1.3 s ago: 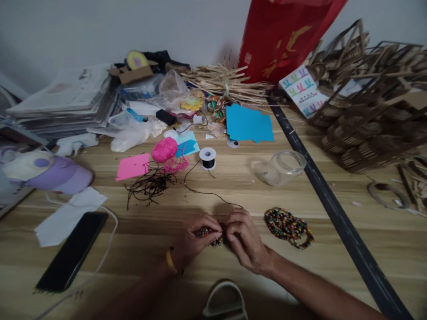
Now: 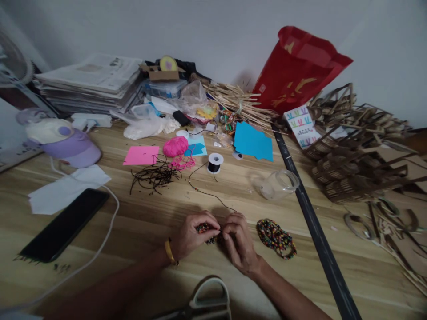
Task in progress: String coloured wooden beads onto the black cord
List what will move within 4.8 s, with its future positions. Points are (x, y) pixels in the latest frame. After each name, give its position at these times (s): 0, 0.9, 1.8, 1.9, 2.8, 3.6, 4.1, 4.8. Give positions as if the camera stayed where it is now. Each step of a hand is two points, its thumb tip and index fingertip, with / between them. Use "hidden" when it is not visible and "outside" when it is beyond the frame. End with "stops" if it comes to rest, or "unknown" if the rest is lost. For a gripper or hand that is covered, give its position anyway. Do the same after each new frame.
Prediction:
small wooden bead: (220, 230) (221, 230) (221, 230) (222, 231) (221, 232) (230, 228) (236, 233) hidden
right hand: (228, 236)/(223, 236) (227, 235)/(222, 235) (229, 235)/(224, 235) (229, 235)/(224, 235) (226, 240)/(221, 234) (231, 227)/(232, 226) (234, 236)/(233, 234) (220, 234)/(220, 237)

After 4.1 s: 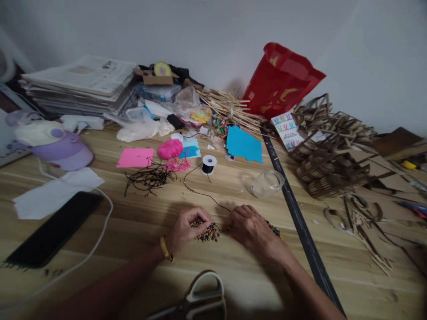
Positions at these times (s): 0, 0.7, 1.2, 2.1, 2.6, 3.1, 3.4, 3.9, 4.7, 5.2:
left hand: (212, 223)/(208, 225) (211, 226)/(209, 232) (199, 209)/(203, 212) (199, 218)/(213, 208) (195, 221)/(212, 210) (202, 212)/(207, 212) (207, 219)/(207, 220) (208, 217)/(207, 221) (204, 212)/(205, 216) (201, 210)/(201, 210)
right hand: (227, 231)/(227, 229) (215, 229)/(215, 232) (218, 221)/(216, 225) (216, 223)/(211, 222) (214, 228)/(209, 227) (220, 217)/(218, 220) (218, 218)/(217, 219) (219, 217)/(217, 221) (213, 225)/(208, 226) (211, 229)/(204, 229)

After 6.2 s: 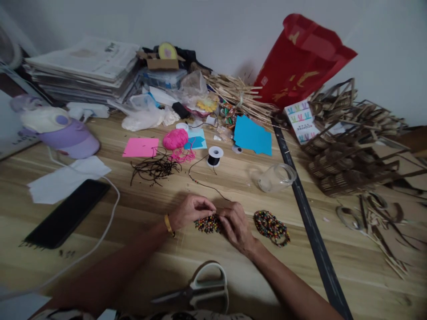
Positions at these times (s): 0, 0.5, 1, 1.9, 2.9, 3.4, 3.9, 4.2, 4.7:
small dark wooden bead: (216, 212) (215, 213) (216, 214) (217, 216) (218, 217) (219, 218) (233, 209) hidden hidden
left hand: (215, 216)/(214, 213) (215, 218)/(215, 214) (215, 218)/(215, 215) (217, 220)/(216, 217) (219, 220)/(215, 218) (220, 218)/(217, 219) (215, 209)/(209, 207) (215, 209)/(214, 199) (214, 212)/(214, 204)
right hand: (222, 219)/(219, 219) (222, 219)/(218, 219) (222, 220)/(218, 219) (222, 219)/(218, 220) (221, 221)/(218, 221) (222, 222)/(218, 218) (237, 210)/(234, 208) (243, 204)/(241, 201) (217, 221)/(219, 214)

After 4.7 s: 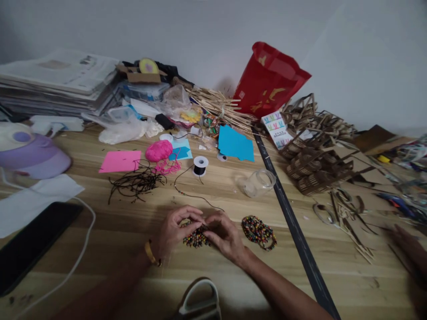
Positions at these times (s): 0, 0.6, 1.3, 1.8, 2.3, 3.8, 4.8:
left hand: (201, 225)/(201, 216) (202, 226)/(204, 220) (206, 227)/(206, 228) (205, 226)/(203, 233) (205, 226)/(204, 232) (196, 216)/(204, 208) (198, 210)/(207, 212)
right hand: (205, 235)/(207, 227) (209, 234)/(207, 231) (212, 232)/(206, 230) (209, 233)/(204, 232) (211, 230)/(205, 231) (210, 228)/(208, 230) (214, 220)/(214, 225)

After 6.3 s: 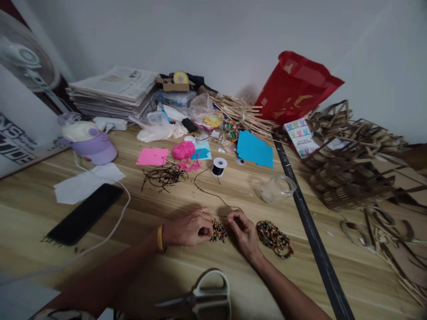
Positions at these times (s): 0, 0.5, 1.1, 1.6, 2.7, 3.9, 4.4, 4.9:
left hand: (212, 233)/(209, 238) (218, 221)/(217, 221) (218, 223)/(219, 222) (218, 224)/(219, 223) (219, 219)/(220, 219) stops
right hand: (229, 219)/(228, 223) (226, 225)/(223, 230) (225, 227)/(222, 230) (225, 227)/(222, 230) (228, 225)/(226, 229) stops

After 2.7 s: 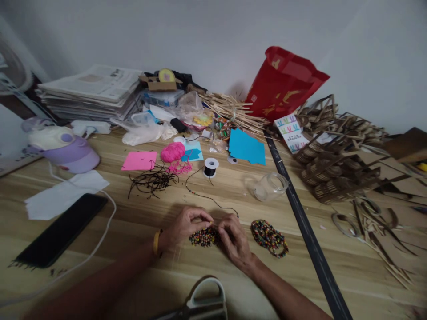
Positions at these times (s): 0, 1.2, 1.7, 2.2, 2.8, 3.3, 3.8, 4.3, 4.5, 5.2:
orange wooden bead: (212, 222) (214, 222) (214, 223) (215, 223) (216, 226) (218, 225) (217, 227) (215, 229) (216, 229) (228, 228)
right hand: (221, 230)/(219, 234) (221, 228)/(218, 231) (220, 228)/(218, 231) (220, 228)/(217, 231) (216, 231)/(217, 230) (219, 229)/(217, 227) (218, 229)/(216, 228) (216, 232)/(214, 230) (217, 231)/(214, 230) (235, 228)/(230, 226)

